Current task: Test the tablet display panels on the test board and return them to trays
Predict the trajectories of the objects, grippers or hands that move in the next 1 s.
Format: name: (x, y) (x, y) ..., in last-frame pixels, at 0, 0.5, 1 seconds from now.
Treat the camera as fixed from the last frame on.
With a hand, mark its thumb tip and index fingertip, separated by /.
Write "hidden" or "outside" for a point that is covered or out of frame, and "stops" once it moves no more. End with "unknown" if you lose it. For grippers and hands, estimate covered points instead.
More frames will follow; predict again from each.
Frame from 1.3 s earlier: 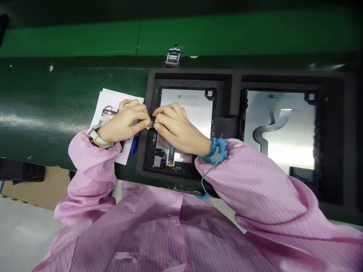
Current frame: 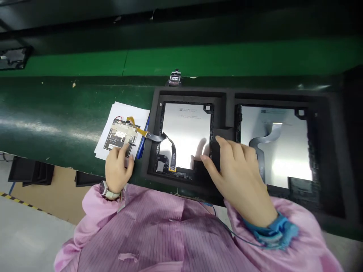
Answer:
tablet display panel: (184, 138) (184, 138) (190, 133)
left hand: (127, 153)/(127, 145) (132, 156)/(132, 144) (169, 166)/(164, 147)
right hand: (203, 155)/(212, 136) (205, 156)/(211, 140) (208, 149)/(217, 130)

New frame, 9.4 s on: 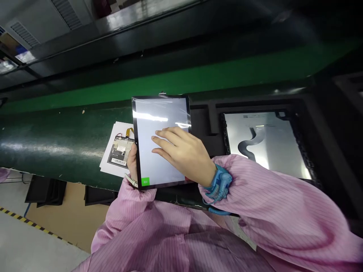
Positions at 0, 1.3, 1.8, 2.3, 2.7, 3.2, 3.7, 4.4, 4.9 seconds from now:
tablet display panel: (163, 141) hidden hidden (164, 140) (163, 140) (163, 141) (164, 141) (185, 140) (201, 144)
right hand: (155, 148)/(150, 142) (154, 155)/(152, 136) (160, 156)/(167, 101) (165, 146)/(160, 131) (159, 159)/(172, 100) (159, 151)/(156, 141) (184, 119)/(182, 97) (178, 100)/(178, 87) (202, 105)/(198, 93)

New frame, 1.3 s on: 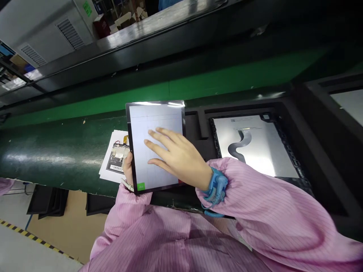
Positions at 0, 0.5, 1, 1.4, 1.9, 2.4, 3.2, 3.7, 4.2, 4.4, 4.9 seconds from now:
tablet display panel: hidden hidden (157, 146) (157, 146) (157, 147) (157, 147) (178, 146) (194, 149) (185, 147) (183, 147) (177, 147)
orange test board flex cable: (126, 140) (126, 140) (126, 140) (126, 140) (126, 140) (126, 140) (126, 140) (126, 140) (138, 156) (136, 152) (139, 152)
right hand: (149, 160)/(146, 143) (153, 161)/(154, 112) (155, 152)/(150, 138) (152, 164)/(158, 111) (152, 156)/(150, 147) (171, 127)/(170, 107) (168, 110)/(168, 98) (190, 113)/(187, 103) unknown

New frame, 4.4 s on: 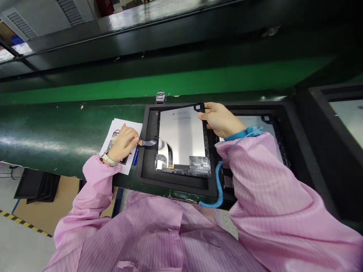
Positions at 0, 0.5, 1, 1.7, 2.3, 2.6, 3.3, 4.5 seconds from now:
tablet display panel: (181, 141) (178, 139) (178, 139) (180, 140) (185, 144) (153, 78) (148, 67) (114, 80)
tablet display panel: (255, 134) (255, 134) (255, 134) (255, 134) (255, 134) (255, 134) (242, 145) (260, 138)
orange test board flex cable: (138, 141) (140, 141) (142, 140) (124, 136) stops
left hand: (138, 137)/(136, 144) (141, 137)/(138, 143) (143, 137)/(141, 143) (164, 161)/(165, 143) (162, 144)/(159, 144) (145, 76)/(146, 80) (143, 51)/(142, 57) (261, 142)/(251, 127)
right hand: (196, 116)/(192, 111) (145, 143)/(144, 146) (143, 141)/(145, 146) (192, 118)/(202, 112) (204, 119)/(208, 97) (250, 133)/(239, 122) (261, 163)/(283, 158) (290, 165)/(292, 153)

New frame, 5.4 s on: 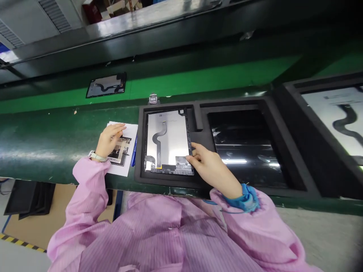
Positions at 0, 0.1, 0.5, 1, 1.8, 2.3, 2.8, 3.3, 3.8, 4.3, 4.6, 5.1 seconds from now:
tablet display panel: (167, 141) (166, 143) (165, 142) (165, 142) (165, 142) (165, 142) (165, 142) (165, 142) (165, 142) (167, 137) (144, 128) (130, 130)
orange test board flex cable: (118, 131) (114, 123) (118, 119) (129, 128) (139, 140) (140, 140) (127, 131) stops
left hand: (122, 132)/(127, 132) (122, 127)/(127, 131) (122, 124)/(128, 133) (128, 130)/(133, 137) (141, 140)/(139, 146) (144, 139)/(140, 145) (127, 136)/(130, 135) (125, 168)/(126, 160) (129, 165)/(133, 154) (155, 163)/(152, 153) (129, 121)/(134, 117) (116, 126)/(119, 120)
right hand: (187, 157)/(185, 149) (187, 156)/(186, 154) (166, 128)/(168, 133) (150, 133)/(152, 145) (147, 141)/(147, 147) (146, 142)/(149, 147) (153, 138)/(154, 133) (183, 156)/(187, 145) (185, 154)/(187, 140) (179, 154)/(188, 135) (131, 162)/(138, 127) (118, 189)/(119, 149)

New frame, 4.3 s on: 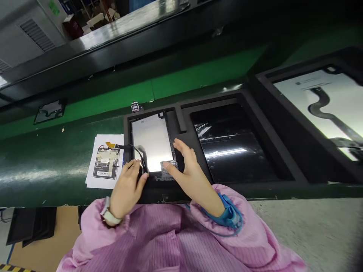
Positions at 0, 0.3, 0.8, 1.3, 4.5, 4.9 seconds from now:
tablet display panel: (152, 145) (124, 143) (113, 145) (133, 133) (144, 137) (138, 135)
left hand: (144, 173)/(142, 163) (106, 139)/(114, 133) (97, 145)/(100, 137) (106, 141)/(119, 135) (115, 154)/(124, 147) (114, 141)/(120, 129)
right hand: (164, 162)/(171, 141) (110, 183)/(115, 145) (101, 213)/(100, 169) (147, 169)/(153, 140) (176, 179)/(181, 186) (124, 104)/(123, 109)

